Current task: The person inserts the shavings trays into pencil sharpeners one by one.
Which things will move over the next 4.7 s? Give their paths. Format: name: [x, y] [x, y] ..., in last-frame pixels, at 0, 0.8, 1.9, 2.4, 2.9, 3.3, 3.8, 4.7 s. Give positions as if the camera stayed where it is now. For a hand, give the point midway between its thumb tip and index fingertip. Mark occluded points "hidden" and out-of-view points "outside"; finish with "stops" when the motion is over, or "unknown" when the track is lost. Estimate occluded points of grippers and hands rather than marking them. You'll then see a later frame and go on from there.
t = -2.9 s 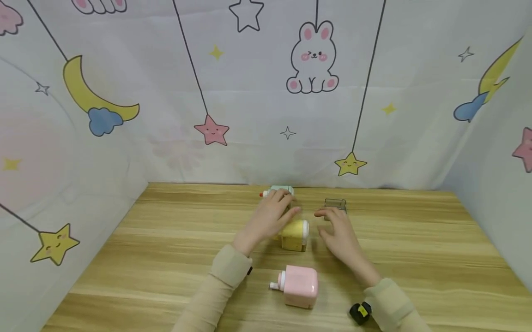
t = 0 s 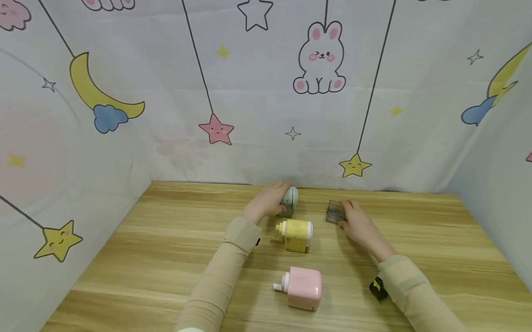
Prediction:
pale green pencil sharpener: [288, 200] [288, 200] [294, 201] [297, 200] [300, 200] stops
clear gray shavings tray: [337, 212] [333, 212] [324, 211] [322, 211] [320, 211] stops
left hand: [284, 196] [286, 197] [292, 199] [294, 199] [297, 199] stops
right hand: [334, 209] [331, 210] [321, 211] [318, 210] [317, 210] [316, 210] stops

